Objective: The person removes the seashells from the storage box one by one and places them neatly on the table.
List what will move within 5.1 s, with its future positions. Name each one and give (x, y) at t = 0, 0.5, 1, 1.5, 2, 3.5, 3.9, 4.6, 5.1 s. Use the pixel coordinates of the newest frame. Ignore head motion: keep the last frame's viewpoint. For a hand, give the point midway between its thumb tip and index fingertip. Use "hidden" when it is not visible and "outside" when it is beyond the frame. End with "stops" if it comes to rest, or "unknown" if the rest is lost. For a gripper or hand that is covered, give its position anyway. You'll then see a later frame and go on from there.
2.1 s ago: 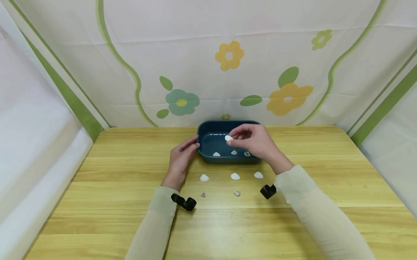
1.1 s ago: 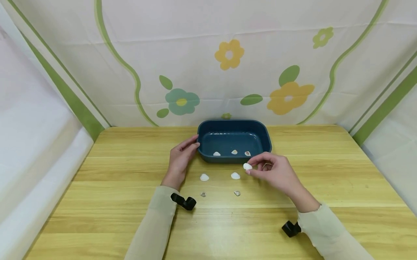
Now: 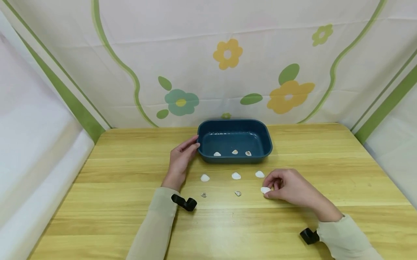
right hand: (265, 193) (266, 194) (266, 194) (270, 187) (279, 175) (241, 143) (235, 147) (234, 152) (235, 153)

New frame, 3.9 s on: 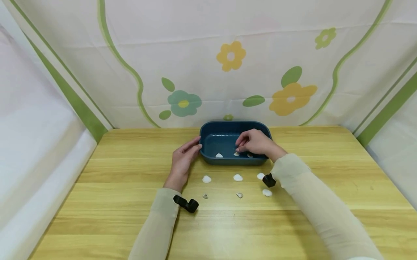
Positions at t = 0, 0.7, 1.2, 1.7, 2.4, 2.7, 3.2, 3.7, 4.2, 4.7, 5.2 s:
small beige seashell: (237, 154) (236, 153) (236, 154) (236, 153) (236, 153) (236, 153) (235, 153) (231, 151) (229, 157) (219, 179) (208, 208)
right hand: (237, 149) (236, 154) (237, 154) (237, 154) (236, 155) (236, 154) (236, 153) (232, 153) (230, 159) (220, 181) (207, 211)

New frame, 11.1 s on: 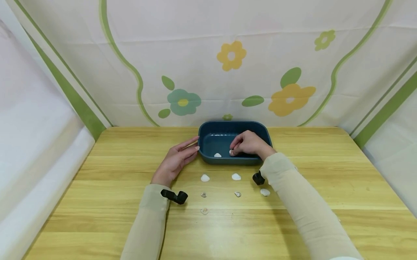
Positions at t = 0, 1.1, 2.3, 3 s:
white and brown seashell: (231, 152) (231, 150) (229, 142) (233, 137)
right hand: (231, 152) (231, 150) (230, 142) (233, 135)

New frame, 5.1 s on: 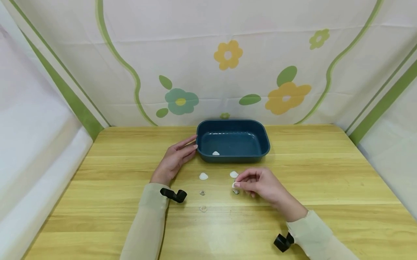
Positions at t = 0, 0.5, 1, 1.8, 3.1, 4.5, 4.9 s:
white and brown seashell: (235, 186) (239, 195) (237, 202) (238, 207) stops
right hand: (236, 186) (241, 196) (239, 203) (239, 208) (242, 201) (239, 159) (225, 149)

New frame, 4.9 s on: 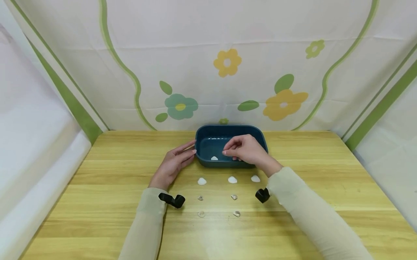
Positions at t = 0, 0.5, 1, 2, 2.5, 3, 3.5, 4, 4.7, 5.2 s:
small white seashell: (214, 158) (214, 158) (214, 158) (212, 157) (213, 157) (213, 156) (213, 155) (213, 153) (214, 135) (217, 135)
right hand: (224, 153) (212, 153) (212, 154) (213, 157) (214, 157) (213, 157) (212, 155) (212, 153) (215, 133) (218, 133)

